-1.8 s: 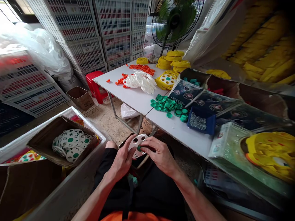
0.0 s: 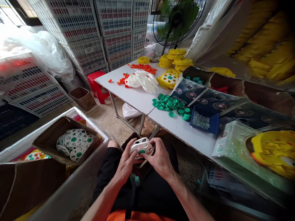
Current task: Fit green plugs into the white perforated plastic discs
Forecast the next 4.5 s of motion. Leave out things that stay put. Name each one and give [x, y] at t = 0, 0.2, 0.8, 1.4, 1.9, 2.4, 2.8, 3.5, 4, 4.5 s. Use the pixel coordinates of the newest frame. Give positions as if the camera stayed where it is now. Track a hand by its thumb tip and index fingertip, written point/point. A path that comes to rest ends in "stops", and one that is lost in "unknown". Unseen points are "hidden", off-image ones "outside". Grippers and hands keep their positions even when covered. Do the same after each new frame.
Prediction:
white perforated plastic disc: [141, 149] [142, 149] [140, 150] [141, 147] [109, 136] hidden hidden hidden hidden hidden
green plastic plug: [142, 152] [142, 151] [140, 151] [141, 148] [108, 136] hidden hidden hidden hidden hidden
white perforated plastic disc: hidden hidden hidden hidden [127, 154] [128, 143] [132, 141] [133, 142] [134, 143] [136, 145]
green plastic plug: [171, 114] [171, 114] [171, 114] [171, 114] [171, 114] [171, 114] [169, 113] [134, 143] [135, 144] [136, 146]
left hand: [138, 149]/[136, 139] [136, 148]/[135, 139] [136, 146]/[135, 139] [135, 145]/[135, 137] [126, 148]/[126, 145] [123, 141]/[122, 136] [127, 138]/[125, 134] [129, 141]/[128, 134] [130, 142]/[129, 135] [130, 143]/[130, 136]
right hand: [142, 152]/[149, 145] [143, 152]/[147, 139] [141, 153]/[141, 139] [141, 150]/[142, 137] [109, 137]/[113, 126] [163, 116]/[161, 114] [168, 116]/[166, 117] [136, 142]/[135, 141] [136, 142]/[137, 141] [137, 143]/[144, 137]

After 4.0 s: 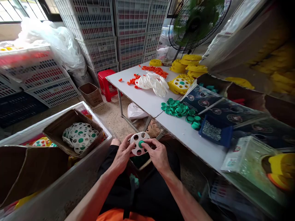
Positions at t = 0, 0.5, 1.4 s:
white perforated plastic disc: [140, 144] [142, 146] [128, 148]
green plastic plug: [141, 144] [142, 146] [128, 148]
left hand: [136, 142]/[135, 135] [136, 143]/[136, 136] [124, 147]/[122, 137]
right hand: [142, 142]/[143, 142] [143, 144]/[150, 139] [139, 148]/[140, 143]

